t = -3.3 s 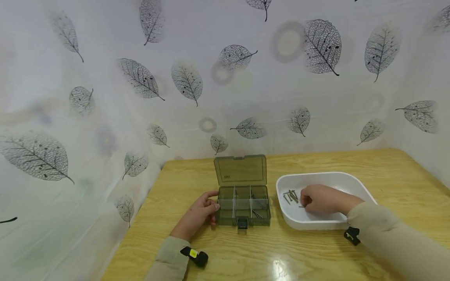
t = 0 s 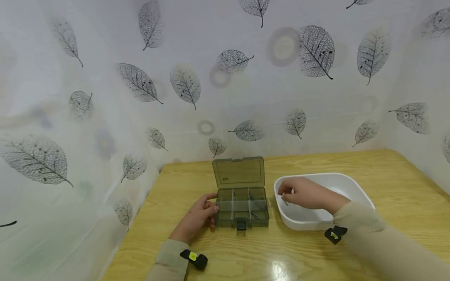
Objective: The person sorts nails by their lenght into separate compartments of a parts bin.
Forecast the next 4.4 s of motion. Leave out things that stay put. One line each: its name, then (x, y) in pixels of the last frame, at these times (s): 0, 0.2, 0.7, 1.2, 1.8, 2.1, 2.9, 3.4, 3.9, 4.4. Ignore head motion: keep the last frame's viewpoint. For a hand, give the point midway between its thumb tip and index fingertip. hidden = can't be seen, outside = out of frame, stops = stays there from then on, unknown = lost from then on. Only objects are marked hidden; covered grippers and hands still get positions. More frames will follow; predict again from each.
small metal nail: hidden hidden (292, 200) (292, 203) (293, 205) (289, 203) (266, 195) (247, 200) hidden hidden
right hand: (280, 196) (287, 199) (293, 205) (294, 208) (295, 210) (292, 206) (266, 195) (246, 200) (242, 203) (254, 196)

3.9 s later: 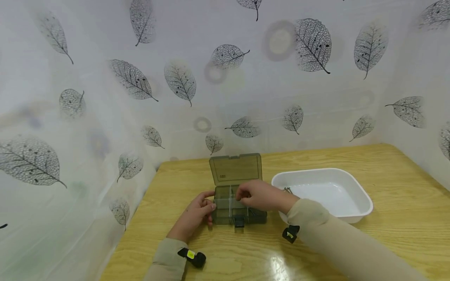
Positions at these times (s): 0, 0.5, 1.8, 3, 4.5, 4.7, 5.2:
small metal nail: hidden hidden (292, 192) (296, 196) (242, 188) (241, 190) hidden
right hand: (239, 201) (252, 194) (290, 195) (299, 200) (241, 190) (241, 191) (256, 188)

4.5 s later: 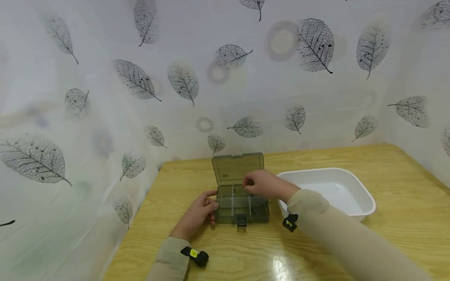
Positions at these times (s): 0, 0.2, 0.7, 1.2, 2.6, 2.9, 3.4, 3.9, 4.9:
small metal nail: hidden hidden hidden hidden (296, 190) (299, 195) (297, 195) (282, 191) (241, 185)
right hand: (244, 189) (243, 190) (259, 187) (279, 187) (295, 192) (301, 198) (300, 196) (282, 190) (242, 185)

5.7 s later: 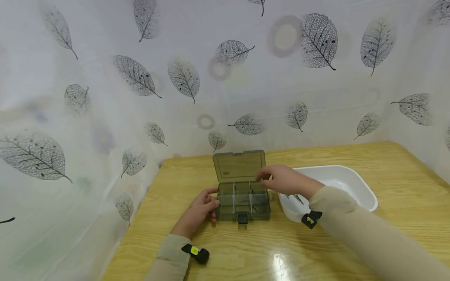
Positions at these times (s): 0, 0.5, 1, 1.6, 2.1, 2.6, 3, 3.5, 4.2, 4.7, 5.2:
long metal nail: (299, 199) (299, 199) (299, 199) (299, 198) (298, 197) (292, 194) (286, 191) (271, 190) (250, 194) (234, 199) (225, 196)
right hand: (258, 182) (281, 187) (296, 197) (300, 201) (300, 199) (300, 193) (285, 191) (270, 189) (248, 193) (233, 198) (224, 197)

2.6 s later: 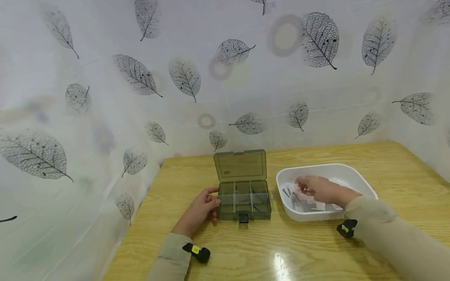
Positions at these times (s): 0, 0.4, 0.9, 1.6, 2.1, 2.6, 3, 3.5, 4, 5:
long metal nail: (293, 193) (287, 190) (272, 189) (252, 193) (235, 198) (226, 196) hidden hidden hidden hidden
right hand: (301, 193) (287, 190) (271, 188) (249, 192) (234, 197) (225, 196) (231, 194) (255, 190) (284, 187) (296, 200)

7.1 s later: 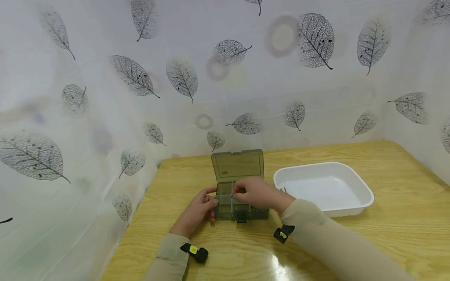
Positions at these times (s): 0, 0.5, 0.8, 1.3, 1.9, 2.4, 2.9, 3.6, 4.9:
small metal nail: (286, 191) (286, 191) hidden hidden hidden (287, 191) (291, 193) (294, 193) (248, 184)
right hand: (234, 198) (226, 196) (232, 195) (253, 192) (282, 187) (288, 192) (294, 196) (296, 195) (247, 183)

